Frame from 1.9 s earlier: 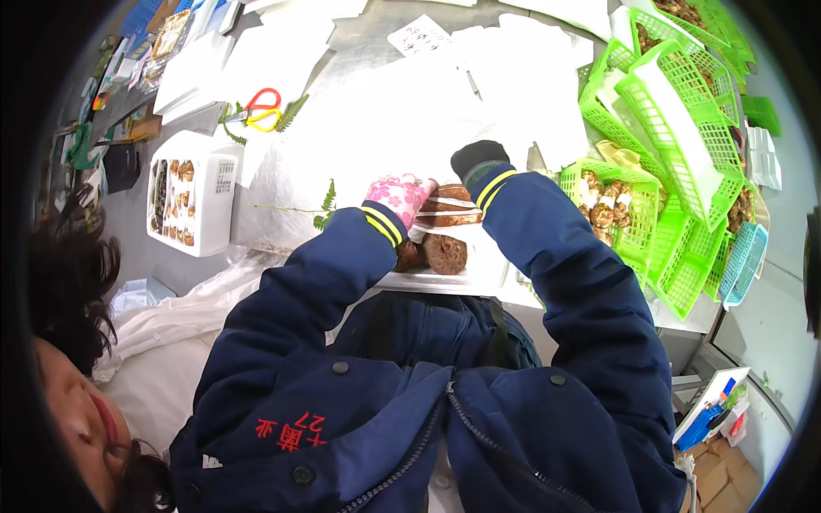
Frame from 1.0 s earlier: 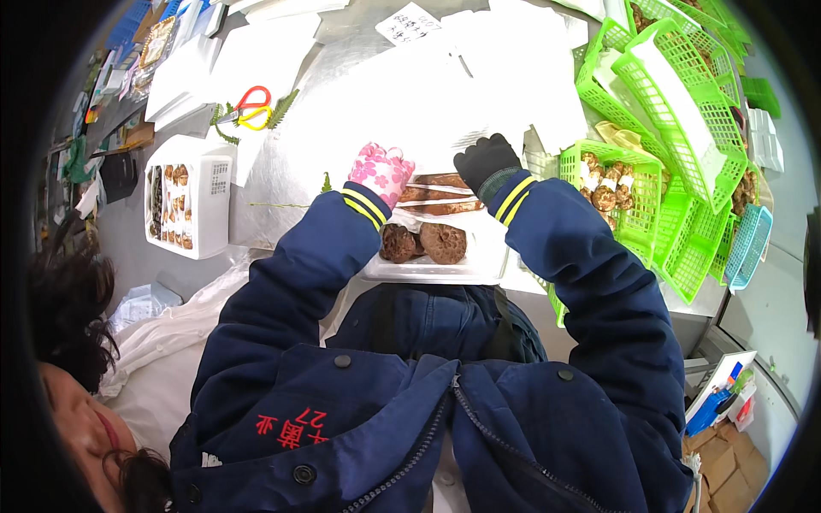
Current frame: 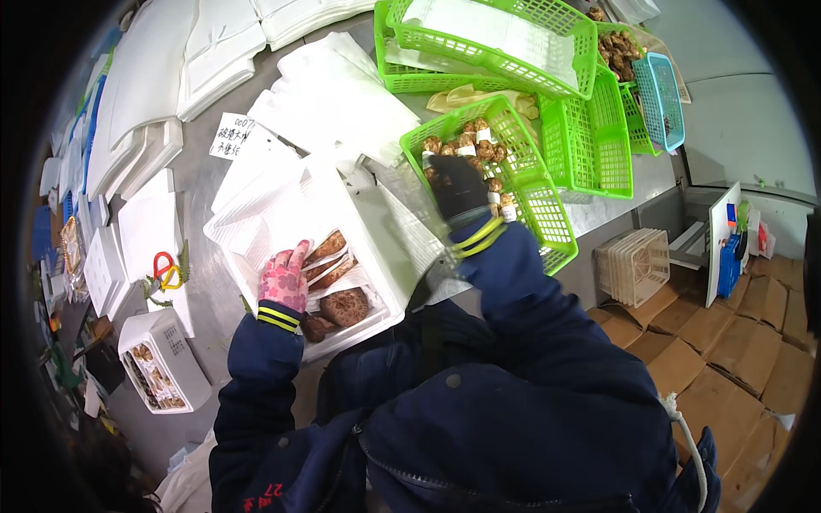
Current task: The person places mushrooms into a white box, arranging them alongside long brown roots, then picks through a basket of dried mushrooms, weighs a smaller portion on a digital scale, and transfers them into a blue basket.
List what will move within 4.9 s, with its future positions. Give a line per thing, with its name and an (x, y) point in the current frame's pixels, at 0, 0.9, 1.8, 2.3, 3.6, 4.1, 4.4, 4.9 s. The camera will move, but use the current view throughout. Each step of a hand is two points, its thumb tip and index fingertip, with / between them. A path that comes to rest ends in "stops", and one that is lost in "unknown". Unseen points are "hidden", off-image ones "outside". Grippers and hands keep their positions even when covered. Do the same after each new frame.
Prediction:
long brown mushroom: hidden (496, 167) (298, 248) (307, 245) stops
white paper liner sheet: (272, 218) (266, 220) (284, 206) (284, 206) (289, 212) (278, 224) (268, 222) (268, 212)
left hand: (299, 278)/(305, 243) (285, 281)/(281, 252) (283, 260)/(280, 236) (293, 261)/(294, 240) (281, 244)/(283, 240) (305, 260)/(301, 238) stops
right hand: (428, 175)/(423, 162) (531, 183)/(533, 173) (332, 225)/(323, 227) (324, 202)/(323, 201) (327, 221)/(325, 221) (322, 238)/(325, 238) (319, 248)/(316, 244) (493, 185)/(502, 171)

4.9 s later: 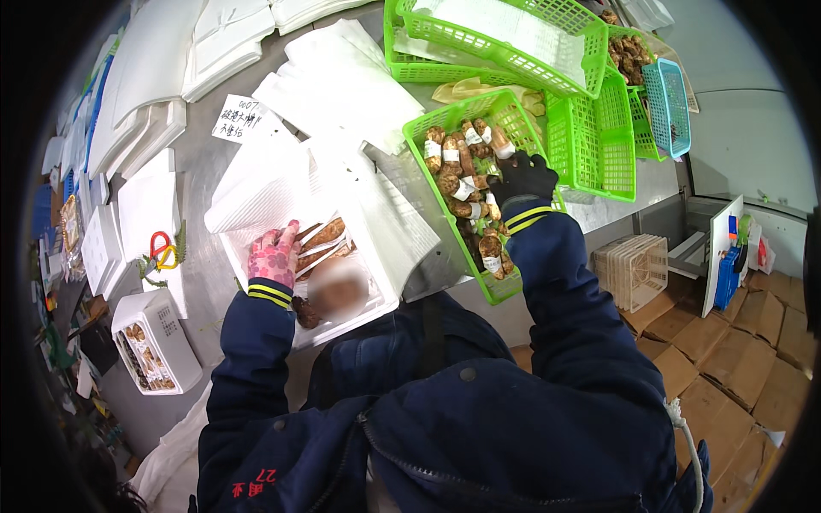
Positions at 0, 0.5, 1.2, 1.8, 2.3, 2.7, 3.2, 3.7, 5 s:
long brown mushroom: (464, 156) (468, 155) (473, 152) (391, 172) (296, 206) (301, 219) stops
white paper liner sheet: (267, 195) (262, 198) (265, 196) (254, 206) (254, 206) (254, 206) (254, 206) (252, 204) (273, 194)
left hand: (295, 247)/(295, 225) (296, 247)/(297, 223) (297, 243)/(297, 221) (353, 226)/(343, 192) (264, 235)/(271, 216) (281, 236)/(283, 223) (292, 240)/(288, 216) (307, 241)/(292, 217) (255, 234)/(248, 239)
right hand: (495, 182)/(505, 168) (469, 162)/(469, 143) (467, 170)/(481, 159) (390, 174)/(393, 169) (329, 179)/(318, 170) (326, 203)/(311, 202) (326, 207)/(318, 205) (312, 200)/(304, 193) (330, 184)/(346, 169)

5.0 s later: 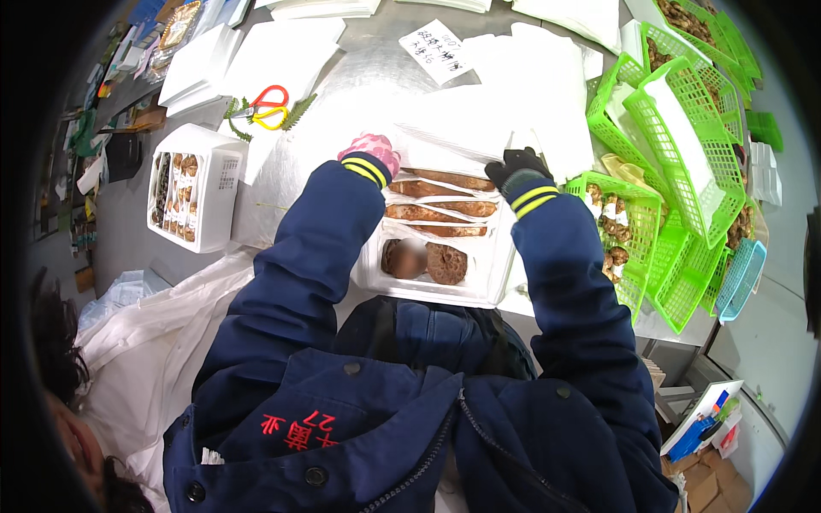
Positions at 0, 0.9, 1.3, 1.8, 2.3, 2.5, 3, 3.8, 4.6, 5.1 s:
mushroom with white paper band: hidden hidden hidden hidden (627, 271) (627, 271) (612, 252) (464, 154) (458, 167) (476, 167)
white paper liner sheet: (452, 139) (463, 146) (451, 139) (432, 138) (444, 132) (436, 127) (437, 126) (455, 128) stops
left hand: (393, 156)/(379, 154) (445, 180)/(450, 168) (447, 187)/(452, 167) (431, 193)/(419, 166) (419, 171)/(425, 164) (419, 172)/(424, 166) (422, 169)/(427, 163) (452, 166)/(450, 143) (445, 181)/(448, 160) (402, 133)/(375, 110)
right hand: (491, 166)/(506, 162) (507, 171)/(518, 151) (466, 166)/(459, 143) (449, 181)/(453, 181) (448, 199)/(444, 180) (554, 249)/(556, 230) (608, 254)/(613, 243) (540, 179)/(543, 170) (484, 174)/(474, 159) (504, 136)/(522, 124)

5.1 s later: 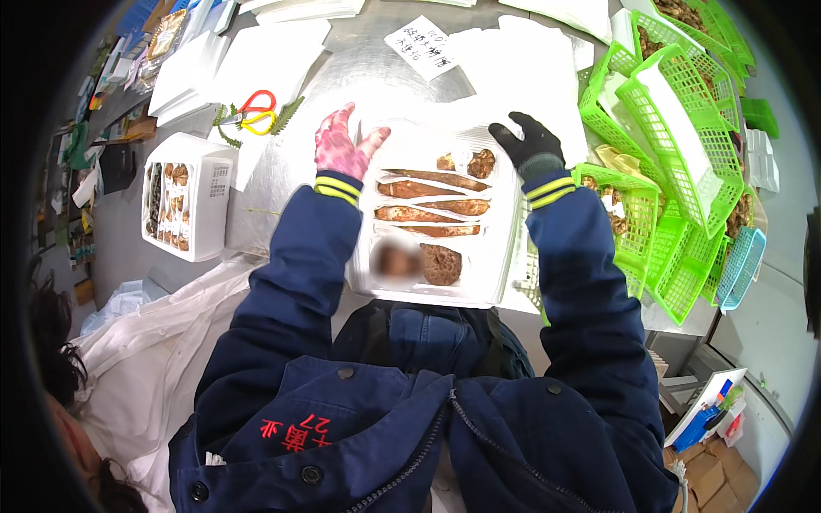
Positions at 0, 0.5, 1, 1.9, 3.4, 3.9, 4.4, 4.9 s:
mushroom with white paper band: hidden hidden hidden hidden (563, 229) (564, 196) (476, 202) (424, 158)
white paper liner sheet: (434, 126) (425, 123) (423, 132) (425, 128) (415, 126) (430, 127) (430, 127) (417, 112)
left hand: (383, 136)/(355, 114) (373, 134)/(352, 116) (382, 162)/(364, 152) (417, 164)/(420, 160) (379, 184)/(391, 167) (399, 189)/(407, 171) (459, 208)/(460, 170) (350, 154)/(347, 138)
right hand: (488, 129)/(505, 116) (473, 143)/(489, 125) (476, 145)/(488, 138) (447, 162)/(449, 146) (576, 245)/(579, 231) (580, 223)/(591, 209) (507, 227)/(505, 199) (448, 162)/(439, 148)

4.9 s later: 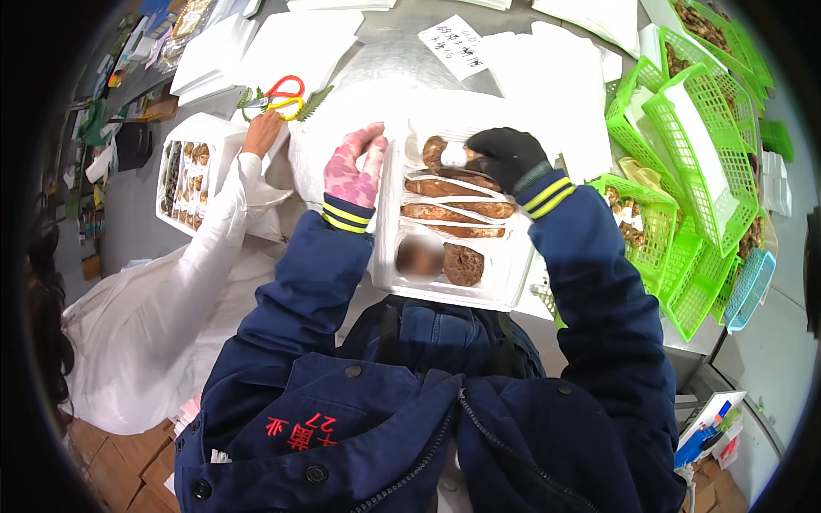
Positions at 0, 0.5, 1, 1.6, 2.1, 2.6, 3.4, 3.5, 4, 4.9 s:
mushroom with white paper band: hidden hidden hidden hidden hidden hidden hidden hidden (615, 293) (506, 193)
white paper liner sheet: (449, 109) (451, 114) (463, 110) (463, 119) (467, 127) (472, 133) (450, 128) (455, 122) (459, 129) (471, 129)
left hand: (381, 143)/(379, 127) (419, 160)/(429, 146) (426, 155)/(423, 124) (419, 136)/(399, 106) (426, 134)/(409, 127) (441, 153)/(451, 140) (446, 153)/(452, 135) (444, 150)/(455, 130) (438, 147)/(447, 135) (515, 214)/(515, 215)
right hand: (478, 161)/(471, 147) (460, 162)/(456, 147) (497, 142)/(501, 123) (506, 148)/(518, 137) (503, 142)/(526, 138) (519, 149)/(536, 135) (474, 159)/(475, 131) (471, 156)/(475, 127) (621, 267)/(629, 253) (514, 240)/(520, 221)

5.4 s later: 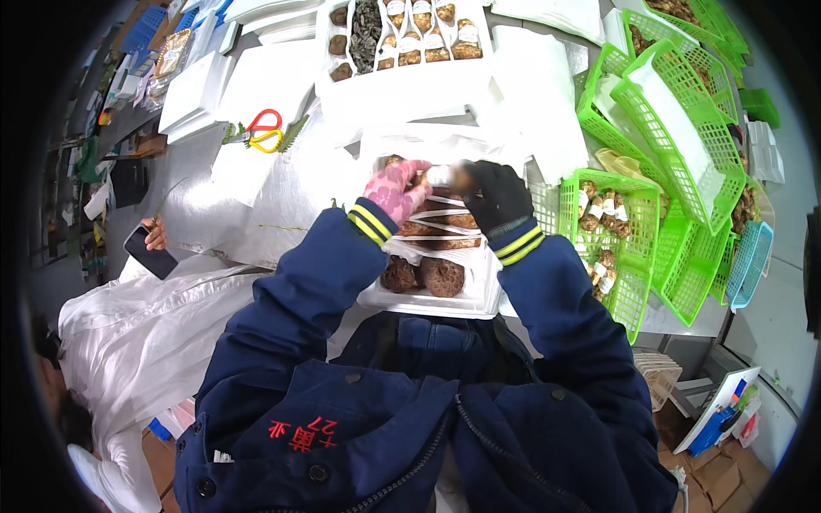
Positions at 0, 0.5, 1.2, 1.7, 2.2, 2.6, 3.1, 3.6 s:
mushroom with white paper band: (439, 176) (452, 154) (456, 160) (455, 157) stops
white paper liner sheet: (430, 144) (430, 144) (430, 144) (423, 141) (413, 140) (425, 130) stops
left hand: (424, 187)/(422, 167) (430, 161)/(431, 153) (433, 170)/(438, 159) (412, 173)/(411, 150) (407, 177)/(406, 155) (397, 161)/(395, 143) (389, 147)/(397, 126) (389, 153)/(397, 138)
right hand: (467, 190)/(464, 165) (472, 162)/(477, 147) (477, 159)/(477, 158) (433, 164)/(431, 161) (429, 165)/(423, 144) (570, 287)/(574, 269) (581, 279)/(583, 256) (596, 236)/(597, 220)

